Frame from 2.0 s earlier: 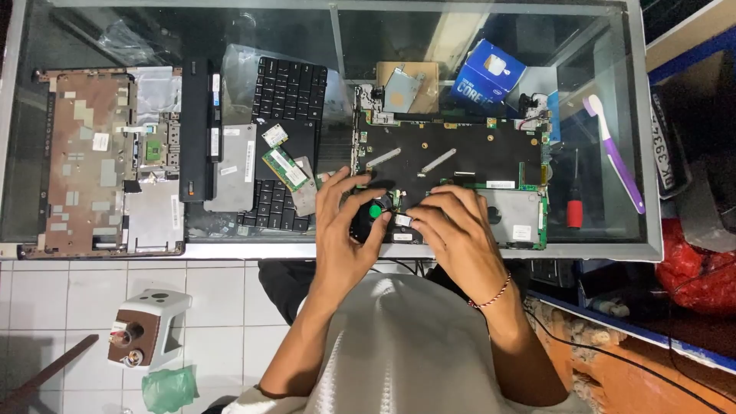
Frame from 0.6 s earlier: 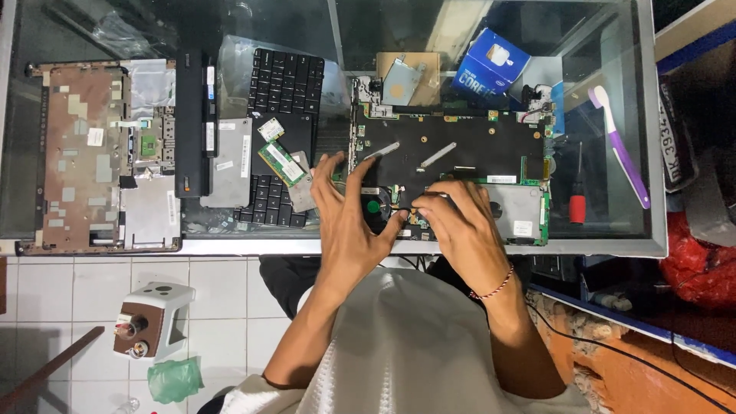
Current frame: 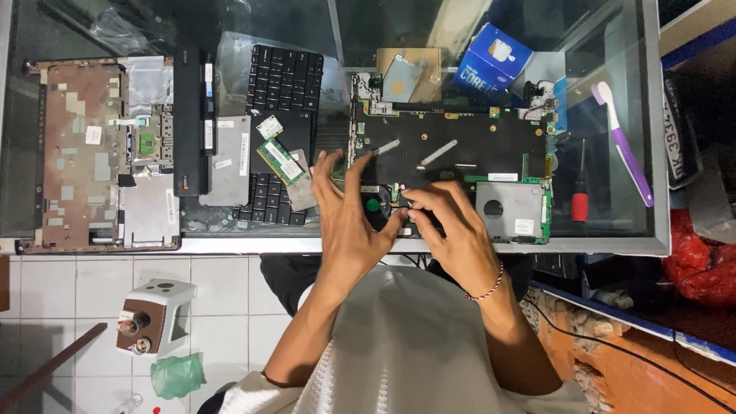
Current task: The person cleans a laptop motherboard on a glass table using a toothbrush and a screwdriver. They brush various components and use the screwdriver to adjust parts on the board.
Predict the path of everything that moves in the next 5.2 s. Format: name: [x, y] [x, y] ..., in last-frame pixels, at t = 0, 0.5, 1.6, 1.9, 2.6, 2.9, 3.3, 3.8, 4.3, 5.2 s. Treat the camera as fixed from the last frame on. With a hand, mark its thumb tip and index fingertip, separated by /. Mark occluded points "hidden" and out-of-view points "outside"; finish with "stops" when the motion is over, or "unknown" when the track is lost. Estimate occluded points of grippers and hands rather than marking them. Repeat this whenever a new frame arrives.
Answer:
left hand: [402, 215]/[371, 156] [399, 216]/[372, 157] [395, 196]/[382, 163] [338, 211]/[339, 171] [354, 209]/[349, 176] [336, 215]/[344, 176] [340, 211]/[346, 177] [393, 208]/[387, 189] [401, 201]/[393, 196] [394, 199]/[391, 195]
right hand: [415, 212]/[405, 194] [420, 207]/[418, 191] [501, 197]/[494, 197] [503, 197]/[498, 195] [501, 198]/[496, 193] [499, 197]/[493, 193] stops

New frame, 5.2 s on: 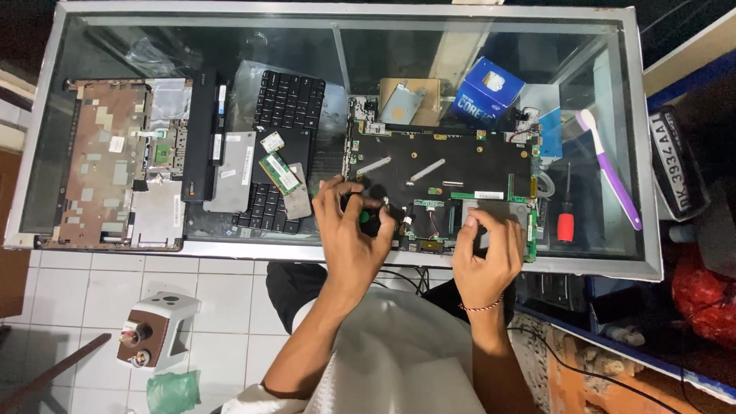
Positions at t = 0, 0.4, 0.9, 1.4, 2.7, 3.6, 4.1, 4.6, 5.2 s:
left hand: [381, 212]/[377, 208] [385, 212]/[381, 202] [382, 206]/[382, 203] [382, 208]/[382, 207] [385, 199]/[376, 182] [382, 203]/[387, 199] [369, 206]/[377, 195] [382, 220]/[377, 196] [376, 216]/[374, 205]
right hand: [477, 216]/[471, 213] [475, 215]/[469, 211] [475, 215]/[468, 213] [476, 215]/[468, 211] [473, 215]/[465, 212] [470, 214]/[464, 213] [470, 214]/[462, 213] [466, 213]/[461, 211] [387, 192]/[384, 193]

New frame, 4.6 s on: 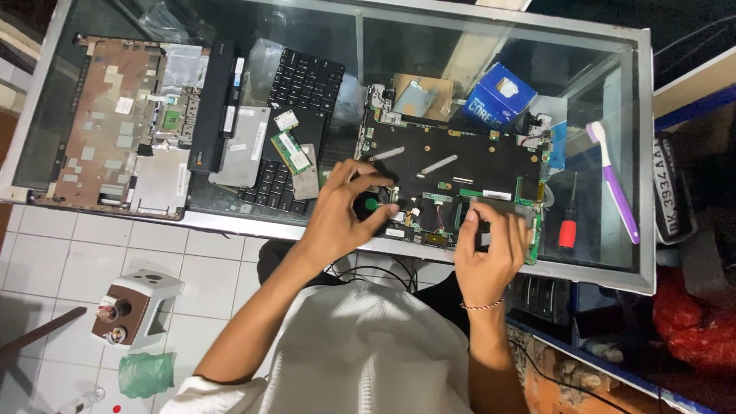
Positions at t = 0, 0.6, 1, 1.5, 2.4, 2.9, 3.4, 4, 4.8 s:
right hand: [478, 209]/[474, 206] [401, 181]/[398, 182] [401, 185]/[398, 185] [401, 186]/[399, 184] [402, 187]/[400, 185] [406, 181]/[401, 186] [408, 182]/[404, 184] [405, 186]/[406, 184] [407, 171]/[402, 173]

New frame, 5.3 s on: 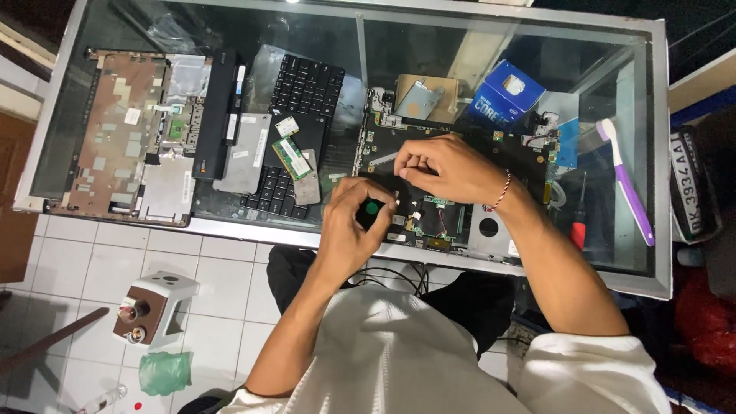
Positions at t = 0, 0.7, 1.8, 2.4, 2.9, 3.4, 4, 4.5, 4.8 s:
purple and white toothbrush: [626, 181] [620, 168] [419, 246] [417, 248] [423, 246] [440, 238] [441, 247] [426, 247] [428, 244]
left hand: [391, 204]/[392, 206] [389, 214]/[389, 208] [384, 210]/[382, 205] [383, 213]/[381, 207] [385, 211]/[383, 206] [386, 213]/[387, 211] [386, 213]/[377, 214] [385, 210]/[369, 211] [384, 209]/[382, 202]
right hand: [405, 173]/[400, 175] [627, 161]/[650, 146] [429, 262]/[428, 246] [430, 264]/[427, 249] [434, 260]/[430, 245] [452, 254]/[451, 241] [452, 261]/[451, 245] [439, 260]/[437, 246] [437, 262]/[441, 244]

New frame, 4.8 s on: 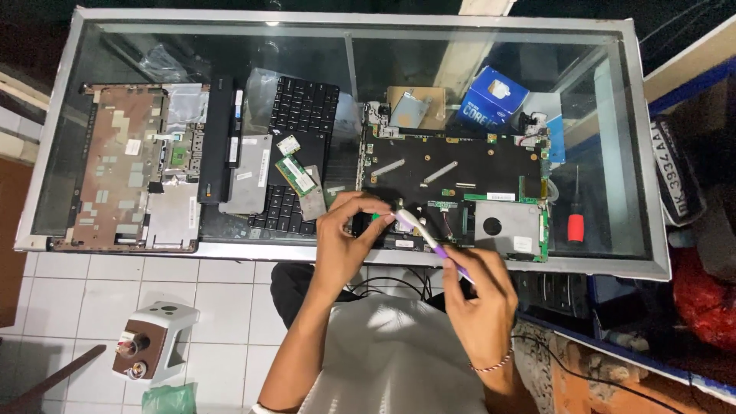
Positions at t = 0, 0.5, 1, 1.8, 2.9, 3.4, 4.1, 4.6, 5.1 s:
purple and white toothbrush: [437, 247] [491, 243] [502, 247] [501, 250] [495, 250] stops
left hand: [392, 217]/[390, 210] [395, 205]/[403, 202] [397, 206]/[398, 198] [390, 209]/[400, 198] [395, 206]/[399, 196] [404, 207]/[403, 197] [405, 208]/[404, 199] [399, 202]/[399, 195] [405, 206]/[401, 198]
right hand: [447, 263]/[450, 246] [501, 257]/[501, 245] [509, 261]/[511, 249] [510, 263]/[510, 251] [504, 261]/[501, 251] stops

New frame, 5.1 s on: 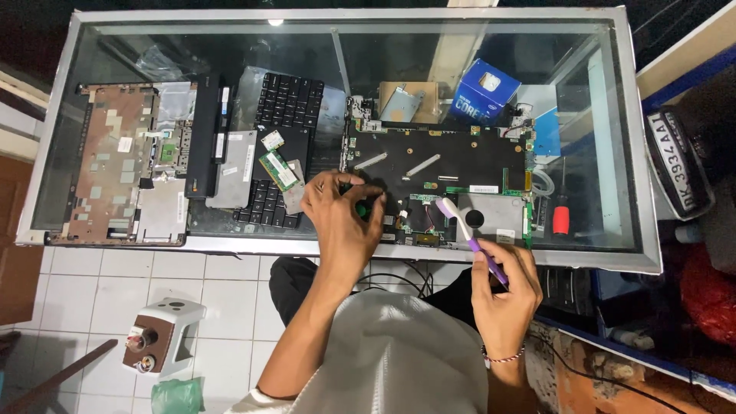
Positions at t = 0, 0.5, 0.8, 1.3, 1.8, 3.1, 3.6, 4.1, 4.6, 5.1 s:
left hand: [382, 198]/[379, 190] [388, 202]/[382, 185] [382, 198]/[371, 177] [376, 200]/[379, 183] [375, 206]/[379, 183] [378, 196]/[375, 173] [375, 200]/[369, 174] [375, 198]/[368, 174] [374, 200]/[373, 176] [374, 198]/[378, 185]

